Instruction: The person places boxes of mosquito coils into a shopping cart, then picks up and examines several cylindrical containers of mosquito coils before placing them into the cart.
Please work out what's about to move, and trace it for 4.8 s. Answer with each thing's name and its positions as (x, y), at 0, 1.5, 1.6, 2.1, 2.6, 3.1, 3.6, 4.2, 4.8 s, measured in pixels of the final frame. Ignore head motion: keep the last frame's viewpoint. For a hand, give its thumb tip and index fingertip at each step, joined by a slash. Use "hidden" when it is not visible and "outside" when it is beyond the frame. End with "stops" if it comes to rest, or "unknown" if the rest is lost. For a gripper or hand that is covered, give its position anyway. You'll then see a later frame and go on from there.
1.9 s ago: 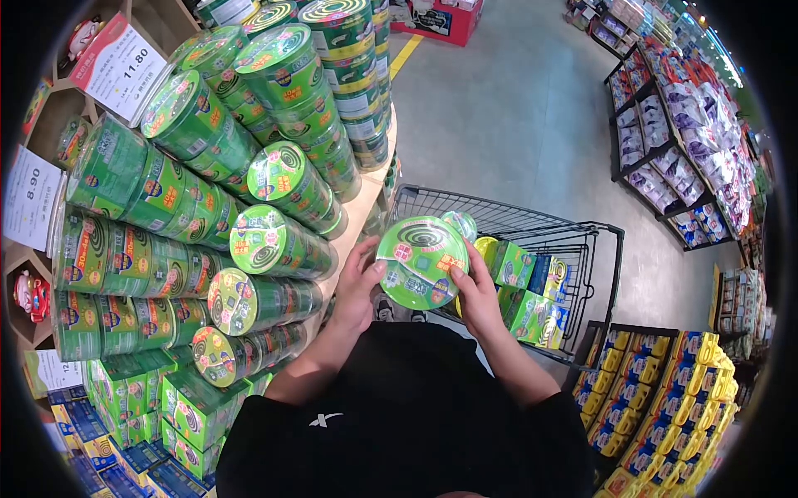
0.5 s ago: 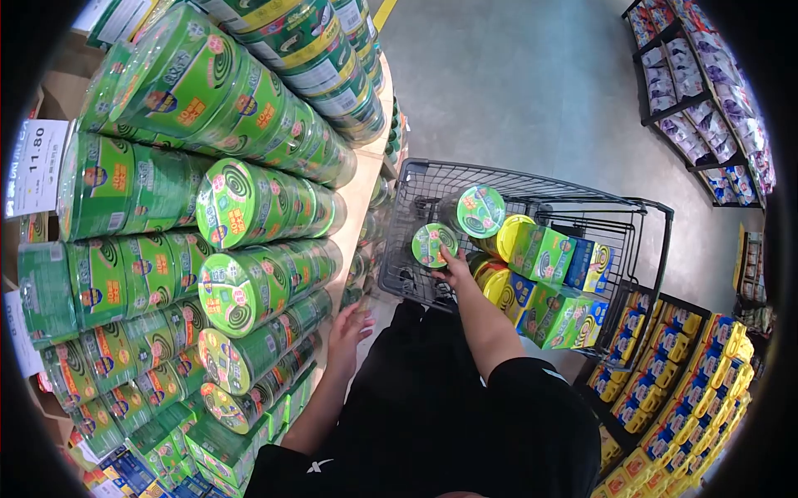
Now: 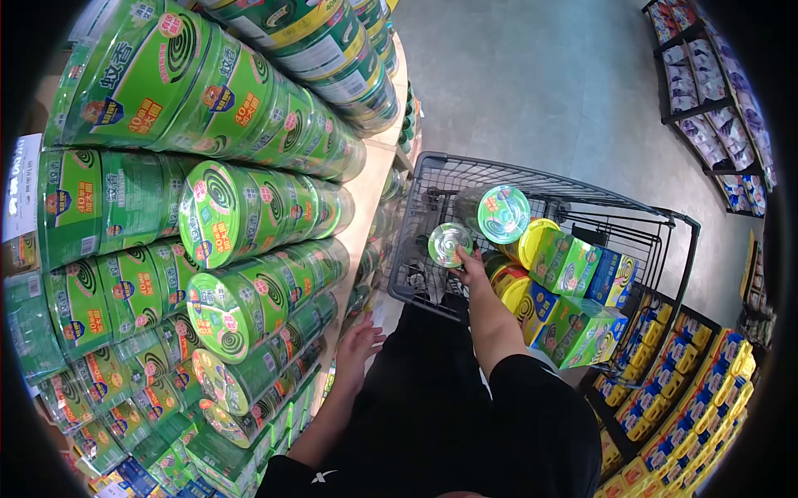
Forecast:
light green mosquito coil tub: (449, 245) (444, 326) (444, 326) (444, 326) (444, 326) hidden hidden hidden hidden
light green mosquito coil tub: (127, 75) (124, 67) (125, 66) (58, 128) (370, 310) (461, 315) (463, 269) (467, 262) (472, 250)
left hand: (369, 333)/(371, 324) (52, 140)/(76, 122) (39, 134)/(72, 99) unknown
right hand: (457, 247)/(469, 245) (138, 38)/outside (108, 43)/outside (19, 270)/(95, 48) (485, 360)/(460, 281) (484, 313)/(475, 287) (475, 274)/(479, 259) (468, 264)/(471, 254) (473, 252)/(475, 246)

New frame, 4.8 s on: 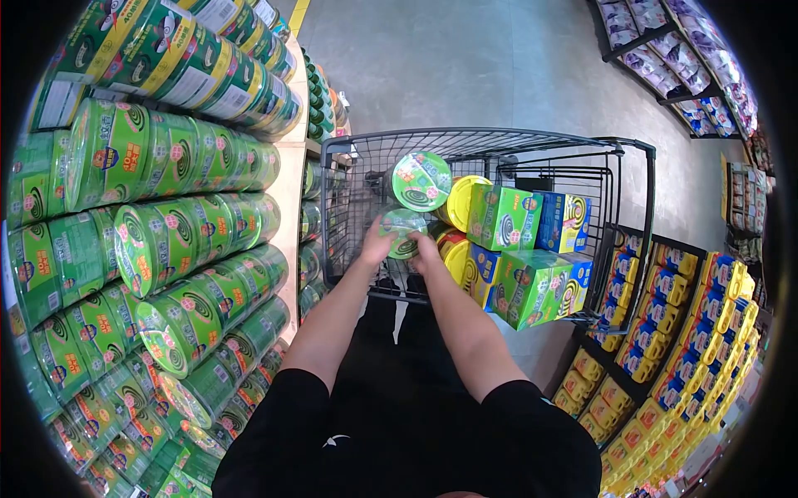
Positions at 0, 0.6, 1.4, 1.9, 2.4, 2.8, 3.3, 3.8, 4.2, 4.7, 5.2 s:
light green mosquito coil tub: (403, 232) (397, 232) (405, 147) stops
light green mosquito coil tub: (115, 153) (115, 153) (115, 153) (115, 153) (115, 153) (115, 153) (115, 153) (98, 157) (95, 159) (77, 191) (293, 158)
black wire shopping cart: (484, 224) (484, 224) (480, 237) (479, 223) (495, 162) (501, 126) (501, 120) (500, 124) (497, 126) (495, 122) (506, 123)
left hand: (394, 234)/(378, 215) (371, 227)/(352, 209) (353, 309)/(335, 277) (347, 294)/(332, 257) (359, 247)/(343, 213) (369, 217)/(351, 187) (297, 185)/(259, 155) (104, 159)/(58, 176) (100, 157)/(65, 171) (92, 213)/(45, 224) (320, 227)/(257, 160)
right hand: (409, 233)/(413, 227) (407, 233)/(403, 234) (408, 306)/(431, 298) (405, 286)/(429, 278) (420, 237)/(443, 231) (430, 206)/(451, 201) (432, 197)/(454, 191) (427, 198)/(450, 193) (428, 198)/(452, 194) (413, 195)/(425, 166) (343, 148)/(339, 150)

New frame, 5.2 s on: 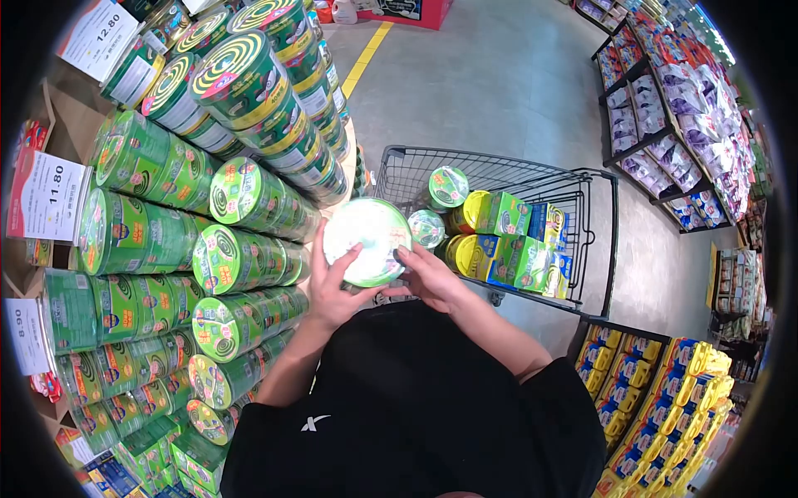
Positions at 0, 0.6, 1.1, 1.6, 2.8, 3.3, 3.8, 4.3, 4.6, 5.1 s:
light green mosquito coil tub: (367, 242) (432, 225) (435, 225) (436, 230) (442, 228) stops
dark green spiral-lid tub: (238, 77) (238, 77) (238, 77) (238, 77) (238, 72) (238, 74) (342, 196) (408, 251) (435, 222) (463, 195)
left hand: (380, 285)/(361, 245) (395, 264)/(382, 227) (362, 269)/(348, 240) (353, 268)/(341, 241) (264, 82)/(188, 63) (256, 83)/(208, 73) (363, 250)/(321, 183) (411, 290)/(406, 246) (407, 279)/(390, 225) (369, 279)/(345, 243)
right hand: (400, 249)/(390, 241) (441, 232)/(433, 233) (442, 229)/(437, 230) (444, 232)/(439, 232) (436, 253)/(439, 245) (438, 259)/(442, 251) (432, 235)/(422, 217) (427, 254)/(416, 252) (448, 228)/(438, 229) (474, 199)/(464, 199)

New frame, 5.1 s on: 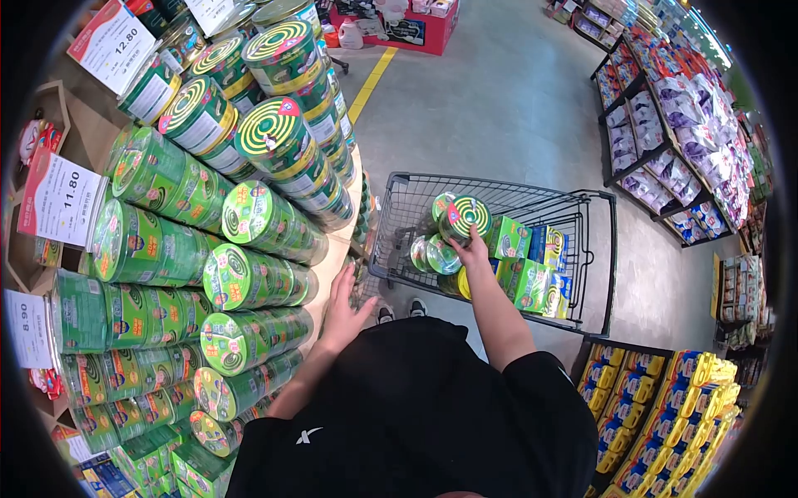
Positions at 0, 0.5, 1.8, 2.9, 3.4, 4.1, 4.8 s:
dark green spiral-lid tub: (274, 136) (274, 136) (270, 140) (441, 274) (460, 263) (460, 267) (464, 272)
left hand: (374, 300)/(351, 265) (376, 297)/(359, 263) (297, 160)/(252, 138) (419, 304)/(417, 260) (443, 266)/(437, 255) (446, 274)/(444, 263) (437, 284)/(432, 268)
right hand: (475, 223)/(466, 223) (475, 226)/(468, 225) (466, 249)/(461, 252) (447, 286)/(439, 281) (467, 274)/(462, 271) (462, 276)/(463, 273) (474, 285)/(475, 284)

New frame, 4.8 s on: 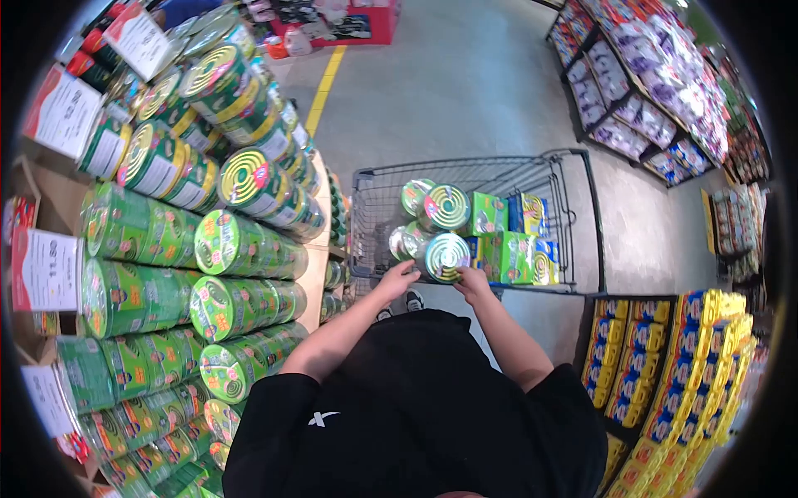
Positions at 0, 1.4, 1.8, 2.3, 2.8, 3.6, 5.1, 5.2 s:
dark green spiral-lid tub: (219, 81) (217, 81) (217, 78) (394, 246) (444, 240) (463, 221) stops
left hand: (420, 274)/(412, 259) (234, 80)/(196, 74) (229, 93)/(193, 81) (399, 285)/(389, 238) (414, 286)/(401, 238) (398, 293)/(383, 255) (371, 307)/(371, 296) (369, 309)/(371, 296)
right hand: (457, 268)/(459, 266) (441, 282)/(437, 286) (430, 270)/(427, 274) (425, 258)/(409, 261) (460, 243)/(444, 249) (473, 225)/(458, 231) (368, 311)/(380, 309) (365, 311)/(378, 310)

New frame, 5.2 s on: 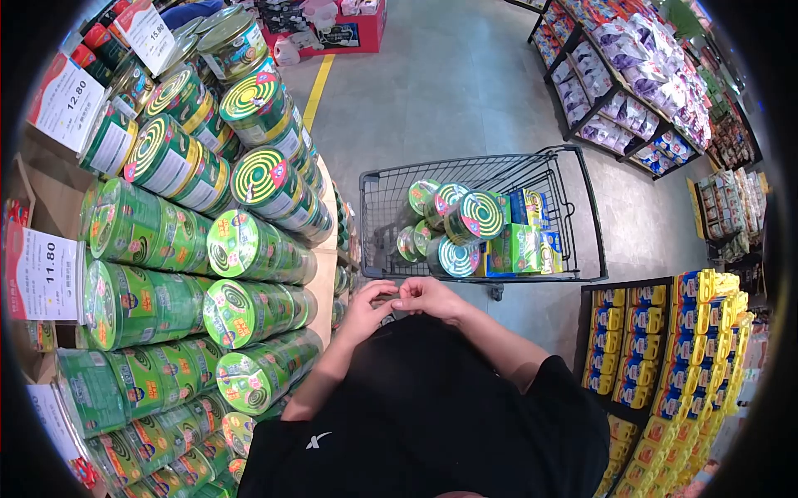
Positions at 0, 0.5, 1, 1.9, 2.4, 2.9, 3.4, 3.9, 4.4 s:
dark green spiral-lid tub: (476, 217) (476, 217) (476, 217) (437, 179) (278, 70) (229, 76) (231, 76) stops
left hand: (396, 304)/(396, 291) (398, 294)/(396, 280) (398, 238)/(407, 238) (427, 183)/(410, 185) (254, 95)/(247, 94) (198, 81)/(206, 85) (201, 95)/(213, 91) (200, 91)/(212, 89) (205, 102)/(207, 98)
right hand: (394, 304)/(406, 303) (404, 292)/(412, 286) (484, 195)/(489, 181) (461, 164)/(451, 157) (312, 44)/(308, 59) (245, 45)/(255, 59) (248, 36)/(250, 46) (252, 43)/(259, 47) (256, 40)/(263, 50)

